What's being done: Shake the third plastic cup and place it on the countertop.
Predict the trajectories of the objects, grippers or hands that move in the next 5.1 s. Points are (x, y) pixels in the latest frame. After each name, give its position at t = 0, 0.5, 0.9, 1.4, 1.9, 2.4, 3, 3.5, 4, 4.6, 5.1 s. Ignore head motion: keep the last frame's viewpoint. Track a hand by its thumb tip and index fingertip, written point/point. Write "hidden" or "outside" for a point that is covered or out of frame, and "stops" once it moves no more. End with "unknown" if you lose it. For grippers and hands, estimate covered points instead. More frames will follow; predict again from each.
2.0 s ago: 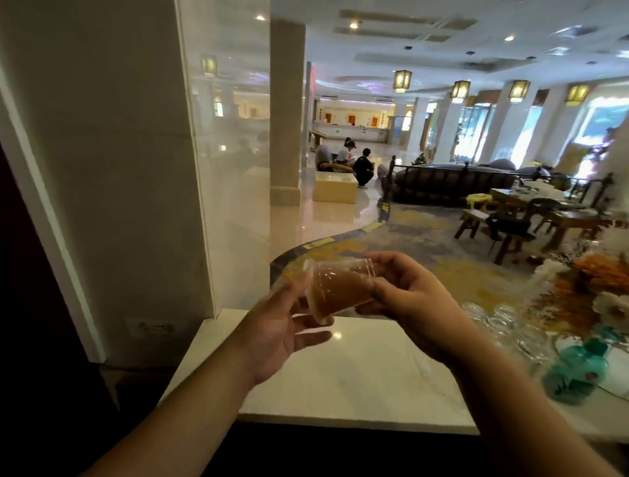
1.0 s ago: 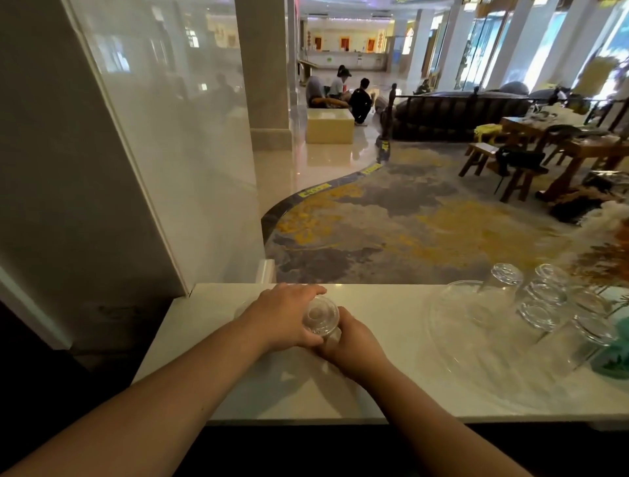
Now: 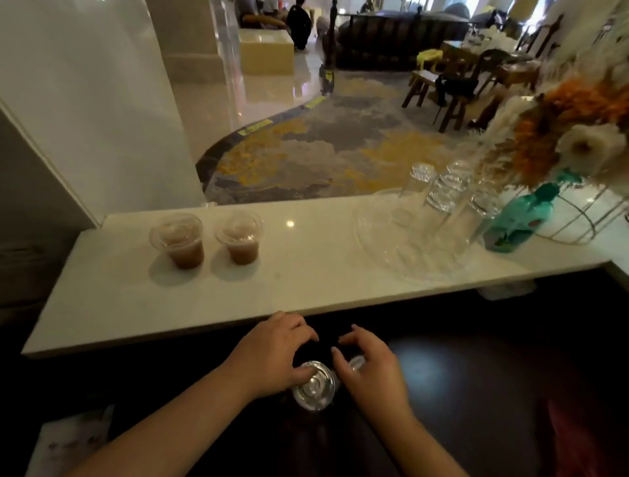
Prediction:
lidded plastic cup of dark greenish drink: (314, 386) (312, 383) (265, 398) (252, 406) (250, 408) stops
left hand: (321, 367)/(320, 333) (318, 408)/(311, 363) (277, 416)/(257, 385) (238, 388)/(231, 399) (241, 420)/(233, 422) (233, 408)/(231, 416) (235, 386)/(227, 399) (239, 417)/(238, 422) (234, 401)/(226, 417) (241, 384)/(229, 393) (236, 404)/(230, 415)
right hand: (332, 356)/(338, 350) (323, 382)/(317, 405) (276, 386)/(274, 406) (258, 400)/(262, 420) (251, 382)/(265, 399) (255, 394)/(255, 407) (254, 412)/(253, 424) (253, 386)/(264, 396) (260, 392)/(260, 409) (263, 392)/(270, 411) (257, 390)/(258, 408)

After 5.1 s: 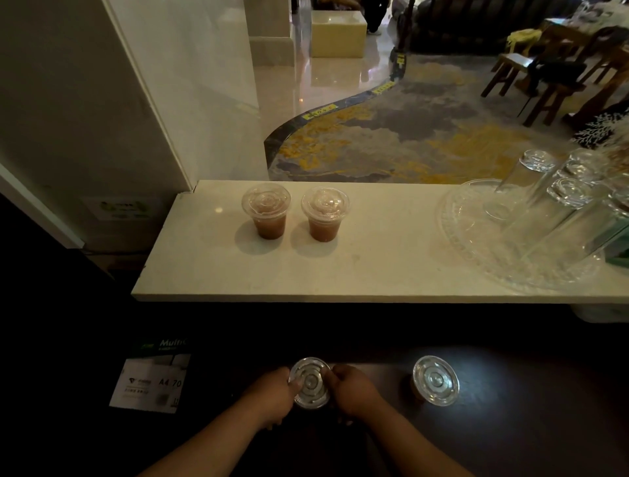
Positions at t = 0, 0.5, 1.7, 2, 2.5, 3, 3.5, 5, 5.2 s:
lidded plastic cup of dark greenish drink: (311, 383) (327, 380) (334, 355) (338, 291) (340, 232) (358, 191) (347, 190) (338, 197) (347, 193)
left hand: (301, 377)/(294, 387) (338, 402)/(332, 381) (350, 386)/(343, 328) (369, 331)/(346, 246) (315, 178)/(318, 202) (334, 214)/(323, 116) (322, 159)/(316, 136) (313, 141)/(312, 150) (328, 209)/(310, 132)
right hand: (323, 368)/(324, 386) (345, 375)/(332, 383) (338, 353)/(317, 373) (348, 296)/(317, 303) (375, 217)/(376, 197) (398, 169)/(375, 168) (392, 184)/(379, 139) (376, 200)/(368, 157) (389, 166)/(361, 170)

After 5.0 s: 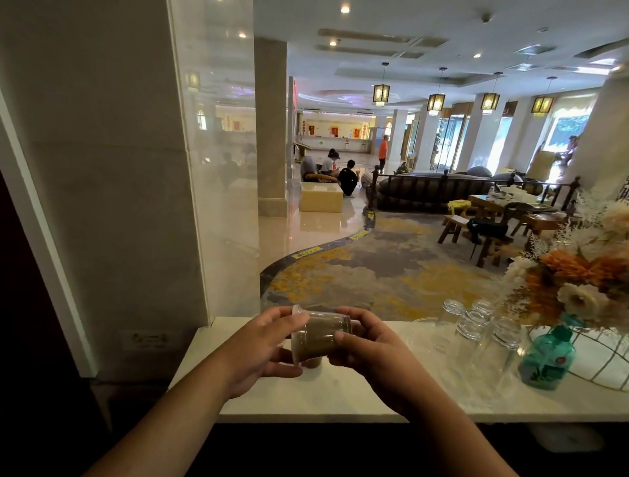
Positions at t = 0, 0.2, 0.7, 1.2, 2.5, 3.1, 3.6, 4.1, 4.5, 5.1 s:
lidded plastic cup of dark greenish drink: (319, 335) (324, 333) (316, 335) (325, 329) (313, 319) (313, 321) (315, 322) (348, 334) (361, 347) (355, 350)
left hand: (309, 313)/(308, 312) (315, 341)/(307, 304) (303, 299)/(306, 309) (313, 328)/(307, 295) (282, 317)/(320, 326) (279, 319)/(322, 327) (282, 320)/(324, 329) (345, 311)/(332, 308) (378, 355)/(366, 319) (363, 357)/(359, 327)
right hand: (337, 337)/(333, 316) (342, 321)/(331, 321) (334, 339)/(330, 316) (338, 320)/(330, 317) (306, 301)/(316, 266) (306, 301)/(314, 267) (311, 300)/(319, 267) (357, 351)/(355, 321) (354, 367)/(360, 343) (349, 360)/(360, 349)

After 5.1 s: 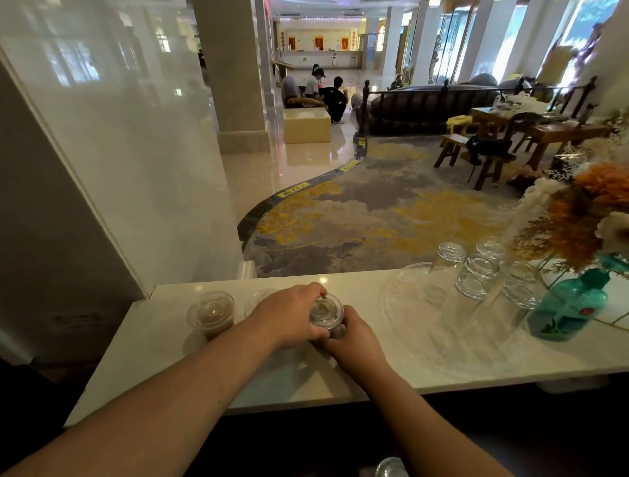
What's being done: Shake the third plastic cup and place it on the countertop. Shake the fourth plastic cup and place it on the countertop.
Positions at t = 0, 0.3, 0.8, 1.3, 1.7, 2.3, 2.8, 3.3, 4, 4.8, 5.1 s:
lidded plastic cup of amber drink: (390, 468) (390, 468) (390, 468) outside outside outside outside outside outside outside outside
left hand: (330, 332)/(326, 291) (349, 332)/(343, 297) (402, 436)/(395, 410) outside/(390, 457) outside/(306, 468) outside outside outside outside outside outside
right hand: (313, 336)/(329, 318) (333, 340)/(347, 314) (407, 414)/(419, 393) outside outside outside outside outside outside outside outside

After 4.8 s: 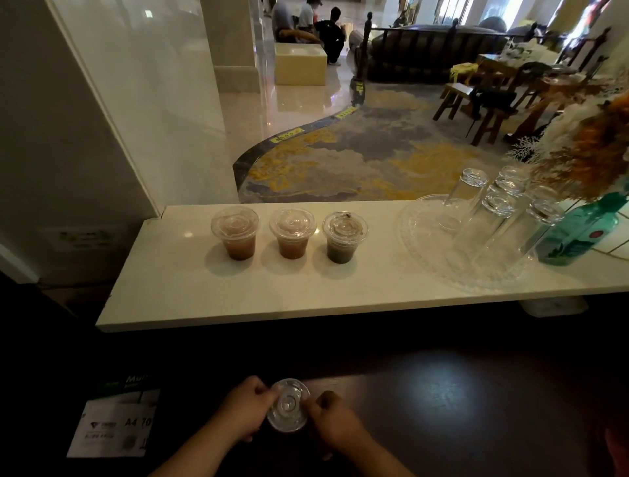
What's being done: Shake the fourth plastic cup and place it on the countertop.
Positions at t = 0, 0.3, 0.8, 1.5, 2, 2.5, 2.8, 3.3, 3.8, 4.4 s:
lidded plastic cup of amber drink: (289, 405) (290, 408) (289, 409) (290, 405) (290, 405) (300, 405) (301, 405) (308, 407) stops
left hand: (276, 385)/(265, 397) (277, 407)/(271, 415) (280, 386)/(267, 399) (280, 410)/(275, 416) (282, 409)/(271, 412) (307, 430)/(293, 369) (307, 432)/(292, 374) (322, 424)/(316, 363) (322, 405)/(317, 378) (323, 417)/(317, 374)
right hand: (302, 393)/(312, 407) (300, 388)/(304, 406) (302, 392)/(313, 409) (296, 384)/(306, 396) (296, 384)/(306, 397) (317, 398)/(310, 416) (318, 411)/(312, 428) (322, 414)/(313, 425) (329, 402)/(315, 412) (327, 405)/(309, 424)

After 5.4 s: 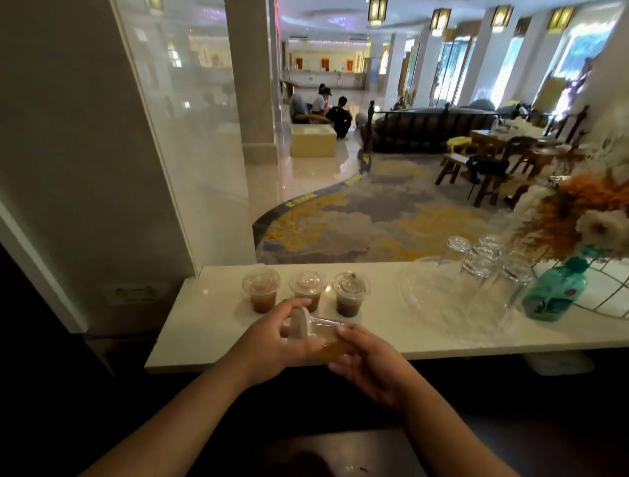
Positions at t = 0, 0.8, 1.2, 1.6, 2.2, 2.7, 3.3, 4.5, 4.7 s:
lidded plastic cup of amber drink: (320, 338) (320, 316) (310, 322) (317, 320) (319, 315) (313, 316) (319, 311) (311, 302) (306, 306)
left hand: (325, 340)/(314, 301) (308, 314)/(303, 285) (300, 297)/(298, 300) (307, 303)/(301, 287) (309, 317)/(299, 287) (290, 277)/(299, 298) (305, 308)/(298, 282) (289, 284)/(302, 290) (279, 289)/(313, 301)
right hand: (334, 331)/(322, 331) (334, 301)/(324, 300) (324, 322)/(321, 297) (329, 307)/(320, 301) (332, 299)/(321, 299) (327, 317)/(324, 295) (331, 300)/(321, 297) (323, 284)/(329, 272) (302, 285)/(317, 255)

